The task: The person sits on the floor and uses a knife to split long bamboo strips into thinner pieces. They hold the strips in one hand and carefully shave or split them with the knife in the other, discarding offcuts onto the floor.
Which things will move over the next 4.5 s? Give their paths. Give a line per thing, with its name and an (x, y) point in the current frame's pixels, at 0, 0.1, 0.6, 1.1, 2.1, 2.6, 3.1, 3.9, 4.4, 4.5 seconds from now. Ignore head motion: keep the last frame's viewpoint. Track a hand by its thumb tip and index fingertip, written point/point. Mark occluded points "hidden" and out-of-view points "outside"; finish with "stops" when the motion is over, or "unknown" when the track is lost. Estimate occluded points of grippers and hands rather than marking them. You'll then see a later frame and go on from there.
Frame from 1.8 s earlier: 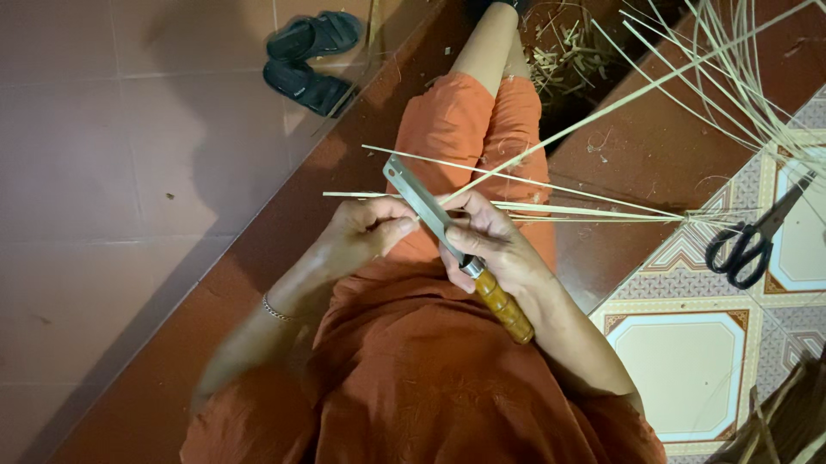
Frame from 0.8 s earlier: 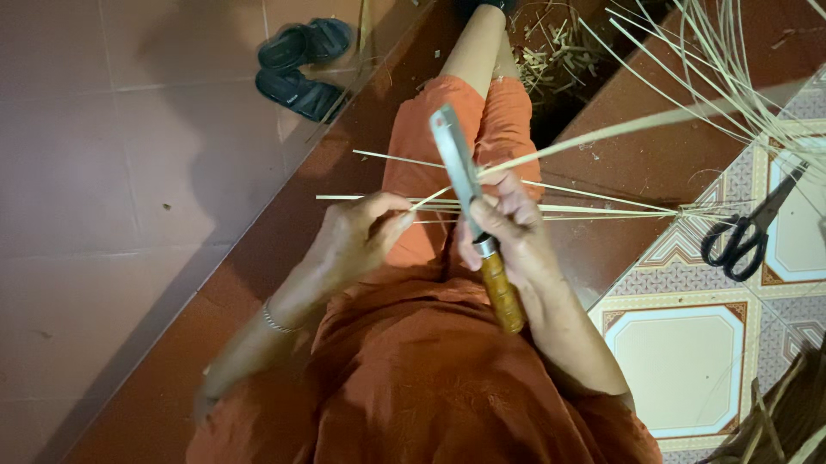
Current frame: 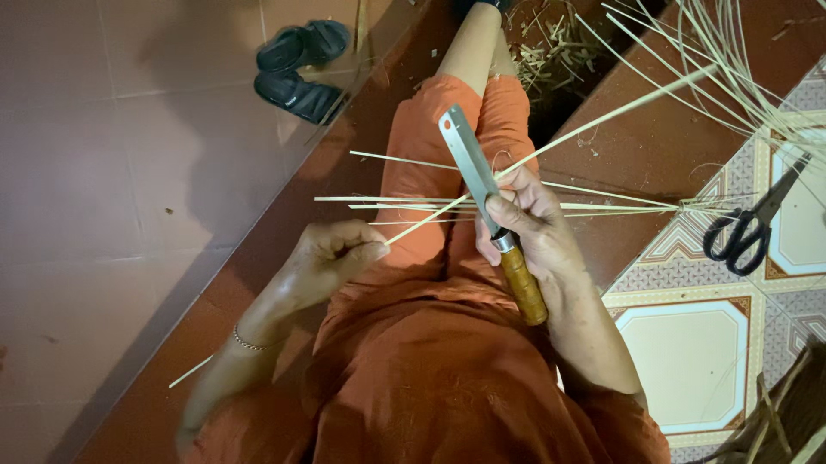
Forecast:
knife with wooden handle: (493, 219) (494, 219) (503, 208) (460, 234) (519, 207) (548, 197) (545, 222) (534, 235) (569, 241) (522, 245)
long thin bamboo strip: (458, 201) (454, 202) (415, 211) (407, 223) (361, 254) (345, 261) (355, 223) (455, 107) (480, 129) (527, 150)
left hand: (380, 250)/(383, 253) (374, 251)/(378, 253) (355, 246)/(358, 228) (397, 230)/(401, 231) (352, 258)/(357, 262) (356, 263)/(361, 266) (365, 220)/(365, 221) (442, 111)/(458, 102) (461, 153)/(472, 153) (469, 193)/(474, 194)
right hand: (493, 200)/(489, 190) (495, 200)/(492, 191) (505, 187)/(505, 177) (454, 218)/(452, 202) (523, 192)/(526, 176) (568, 172)/(572, 161) (548, 203)/(542, 164) (548, 211)/(549, 172) (581, 227)/(583, 171) (531, 231)/(530, 180)

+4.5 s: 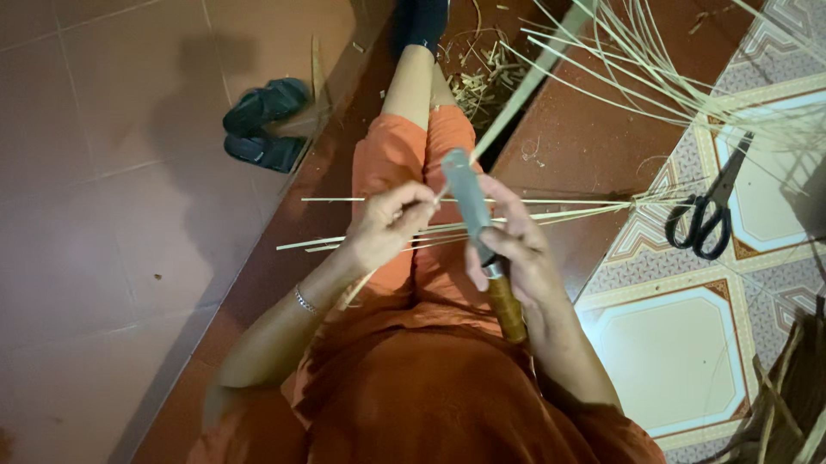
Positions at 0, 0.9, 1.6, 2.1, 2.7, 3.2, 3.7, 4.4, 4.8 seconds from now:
knife with wooden handle: (484, 249) (512, 242) (532, 245) (567, 242) (567, 237) (534, 251) (582, 243) (514, 264) (647, 266)
long thin bamboo strip: (475, 157) (496, 214) (554, 208) (500, 206) (471, 205) (419, 218) (372, 229) (406, 220) (523, 198)
left hand: (429, 207)/(434, 208) (396, 240)/(399, 239) (490, 215)/(490, 207) (458, 212)/(458, 210) (447, 208)/(451, 200) (464, 218)/(465, 214) (440, 222)/(446, 218) (464, 217)/(465, 209) (438, 189)/(442, 181)
right hand: (489, 234)/(480, 185) (518, 227)/(515, 223) (537, 230)/(530, 217) (578, 228)/(571, 218) (576, 220)/(573, 211) (537, 232)/(531, 219) (592, 226)/(589, 211) (514, 242)/(502, 211) (667, 242)/(670, 216)

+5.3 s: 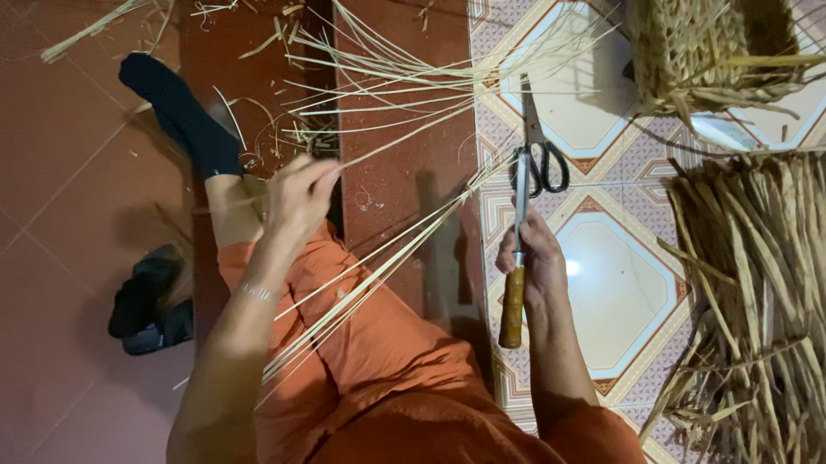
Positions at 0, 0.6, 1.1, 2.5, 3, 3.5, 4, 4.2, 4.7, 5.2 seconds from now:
knife with wooden handle: (518, 247) (531, 246) (467, 276) (324, 354) (351, 271) (305, 369) (318, 350) (324, 340) (337, 307) (321, 310)
long thin bamboo strip: (432, 121) (464, 72) hidden hidden hidden hidden hidden hidden hidden hidden
long thin bamboo strip: (355, 267) (355, 267) (371, 251) (340, 248) (370, 193) (394, 140) (414, 149) (413, 156) (397, 186) (373, 208)
left hand: (336, 171)/(338, 163) (397, 108)/(408, 67) (353, 257)/(350, 256) (237, 353)/(241, 340) (193, 414)/(195, 400) (262, 360)/(269, 347) (263, 373)/(268, 363) (251, 386)/(258, 376) (206, 429)/(215, 420) (166, 428)/(166, 405)
right hand: (526, 223)/(514, 202) (535, 220)/(525, 202) (462, 250)/(445, 236) (306, 341)/(279, 299) (343, 258)/(309, 214) (291, 358)/(278, 345) (305, 339)/(291, 323) (313, 328)/(299, 310) (329, 293)/(318, 274) (313, 298)/(302, 276)

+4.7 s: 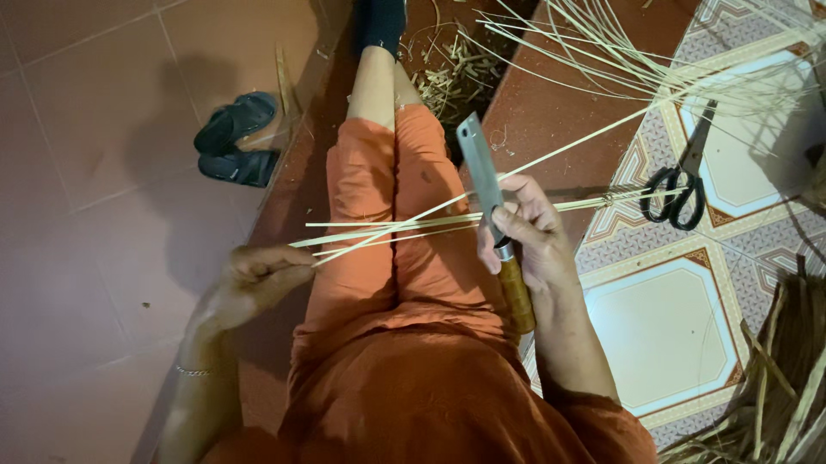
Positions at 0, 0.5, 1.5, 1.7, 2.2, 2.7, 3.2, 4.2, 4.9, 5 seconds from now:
knife with wooden handle: (497, 228) (474, 224) (488, 229) (504, 222) (536, 213) (595, 198) (497, 231) (468, 218) (439, 241) (448, 237)
long thin bamboo strip: (542, 159) (506, 168) (428, 204) (393, 217) (341, 233) (168, 167) (150, 143) (405, 189) (421, 203) (412, 207)
left hand: (306, 274)/(315, 271) (281, 253)/(287, 234) (309, 256)/(312, 249) (286, 259)/(290, 252) (240, 274)/(249, 265) (151, 219)/(148, 228) (134, 163)/(126, 170) (352, 212)/(357, 203) (353, 236)/(355, 233) (344, 241)/(346, 240)
right hand: (499, 211)/(494, 190) (475, 209)/(473, 185) (489, 210)/(486, 185) (507, 205)/(506, 180) (543, 193)/(543, 170) (611, 169)/(605, 151) (495, 208)/(475, 168) (468, 205)/(456, 161) (438, 224)/(429, 205) (445, 222)/(437, 202)

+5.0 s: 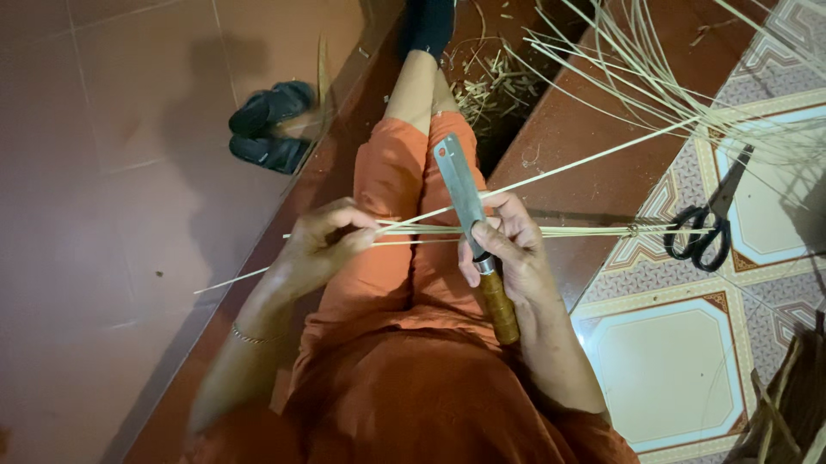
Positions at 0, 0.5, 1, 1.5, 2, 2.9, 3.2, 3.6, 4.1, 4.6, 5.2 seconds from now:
knife with wooden handle: (478, 242) (482, 240) (482, 239) (486, 236) (497, 230) (610, 194) (551, 239) (530, 218) (479, 244) (525, 235) (508, 252)
long thin bamboo strip: (445, 209) (431, 215) (420, 221) (409, 228) (397, 234) (315, 233) (329, 215) (319, 234) (348, 204) (312, 194) (322, 175)
left hand: (374, 234)/(376, 233) (353, 243)/(355, 247) (349, 251)/(354, 251) (338, 262)/(344, 259) (325, 265)/(330, 265) (265, 261)/(275, 259) (273, 249)/(283, 247) (276, 252)/(286, 249) (430, 197)/(429, 196) (407, 176)/(415, 170) (440, 194)/(439, 190)
right hand: (477, 227)/(470, 206) (483, 225)/(478, 205) (483, 223)/(479, 203) (489, 220)/(485, 199) (501, 214)/(500, 198) (620, 167)/(619, 160) (574, 202)/(558, 153) (536, 193)/(532, 138) (486, 218)/(468, 166) (553, 184)/(512, 169) (540, 220)/(485, 227)

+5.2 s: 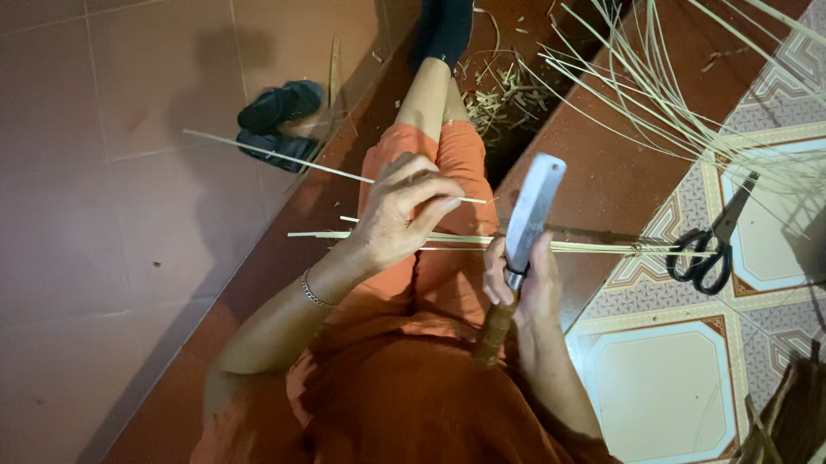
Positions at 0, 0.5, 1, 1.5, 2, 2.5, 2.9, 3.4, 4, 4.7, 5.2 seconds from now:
knife with wooden handle: (519, 262) (523, 275) (523, 283) (523, 289) (521, 285) (630, 270) (681, 268) (588, 256) (547, 238) (546, 255) (527, 275)
long thin bamboo strip: (342, 173) (380, 174) (386, 177) (384, 181) (383, 174) (382, 195) (447, 196) (205, 33) (293, 119) (381, 166) (390, 165)
left hand: (456, 200)/(456, 195) (486, 225)/(483, 216) (489, 237)/(494, 230) (492, 247)/(493, 236) (498, 240)/(495, 221) (388, 193)/(393, 187) (373, 179)/(374, 182) (216, 37)/(208, 34) (298, 134)/(311, 154) (490, 222)/(489, 214) (495, 227)/(497, 220)
right hand: (553, 233)/(496, 236) (557, 267)/(504, 237) (545, 280)/(500, 258) (548, 292)/(500, 269) (549, 286)/(509, 261) (673, 266)/(638, 239) (728, 270)/(706, 227) (605, 253)/(577, 205) (578, 229)/(540, 190) (573, 258)/(531, 207) (556, 284)/(511, 231)

